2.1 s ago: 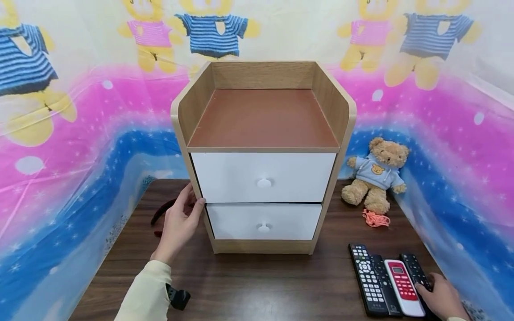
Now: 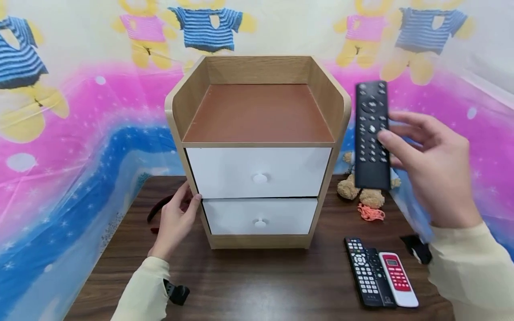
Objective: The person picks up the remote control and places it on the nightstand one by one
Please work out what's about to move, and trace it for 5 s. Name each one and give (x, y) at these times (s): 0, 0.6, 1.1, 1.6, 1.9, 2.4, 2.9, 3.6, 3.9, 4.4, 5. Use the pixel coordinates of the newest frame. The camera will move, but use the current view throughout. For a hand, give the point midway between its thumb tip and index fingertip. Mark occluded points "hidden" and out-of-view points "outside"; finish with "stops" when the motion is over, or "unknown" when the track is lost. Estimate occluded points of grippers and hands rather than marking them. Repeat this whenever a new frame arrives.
thick black remote control: (373, 135) (258, 106) (210, 113) (203, 114) stops
right hand: (371, 128) (259, 101) (214, 107) (205, 112) (204, 114) (213, 115) (300, 146) (394, 260) (396, 274) (395, 277) (396, 268)

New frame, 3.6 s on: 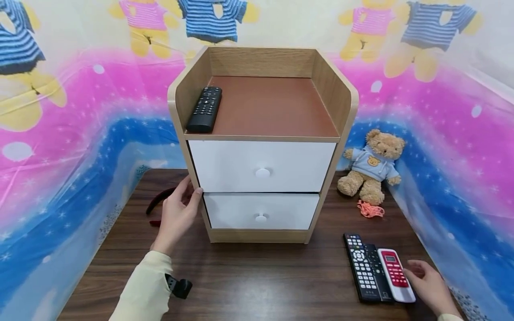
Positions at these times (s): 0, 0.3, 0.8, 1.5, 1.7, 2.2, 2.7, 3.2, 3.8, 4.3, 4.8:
red and white remote control: (396, 275) (398, 275) (397, 275) (397, 270) (397, 250) (391, 204) (335, 135) (251, 109) (233, 109) stops
right hand: (393, 257) (394, 270) (393, 274) (394, 264) (395, 249) (389, 209) (335, 140) (256, 110) (237, 110) (239, 115) (297, 137)

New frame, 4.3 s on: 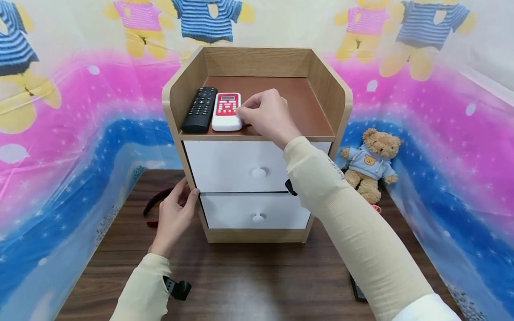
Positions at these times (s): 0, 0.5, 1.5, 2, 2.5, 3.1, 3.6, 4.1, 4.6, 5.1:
slim black remote with green button: (374, 270) (374, 270) (374, 269) (375, 269) (375, 270) (379, 246) (376, 215) (362, 176) (294, 122) (264, 106)
right hand: (234, 115) (292, 137) (366, 250) (366, 258) (368, 259) (374, 236) (372, 208) (360, 170) (293, 115) (262, 102)

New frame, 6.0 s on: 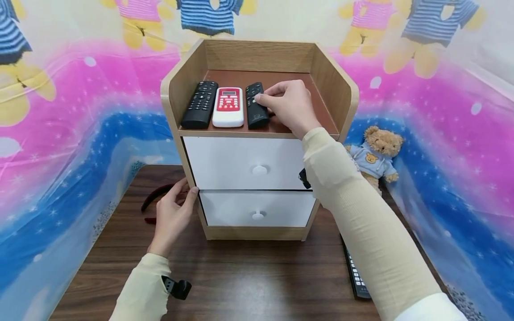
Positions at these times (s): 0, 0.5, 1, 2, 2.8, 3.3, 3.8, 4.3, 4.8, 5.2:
black remote with white buttons: (353, 270) (353, 270) (353, 270) (357, 263) (356, 263) (352, 263) (350, 263) (358, 233) (361, 194) (315, 135)
right hand: (255, 101) (258, 99) (296, 110) (352, 245) (349, 252) (348, 252) (346, 249) (354, 222) (362, 185) (316, 124)

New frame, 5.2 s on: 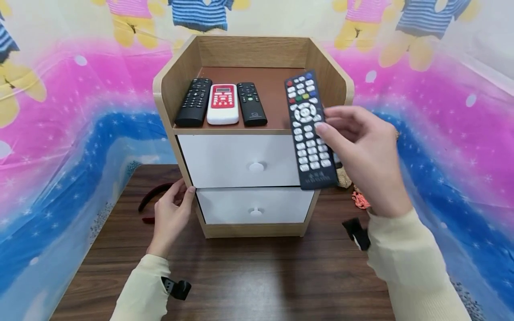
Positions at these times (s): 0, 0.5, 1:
black remote with white buttons: (310, 130) (281, 95) hidden
right hand: (311, 120) (278, 88) unknown

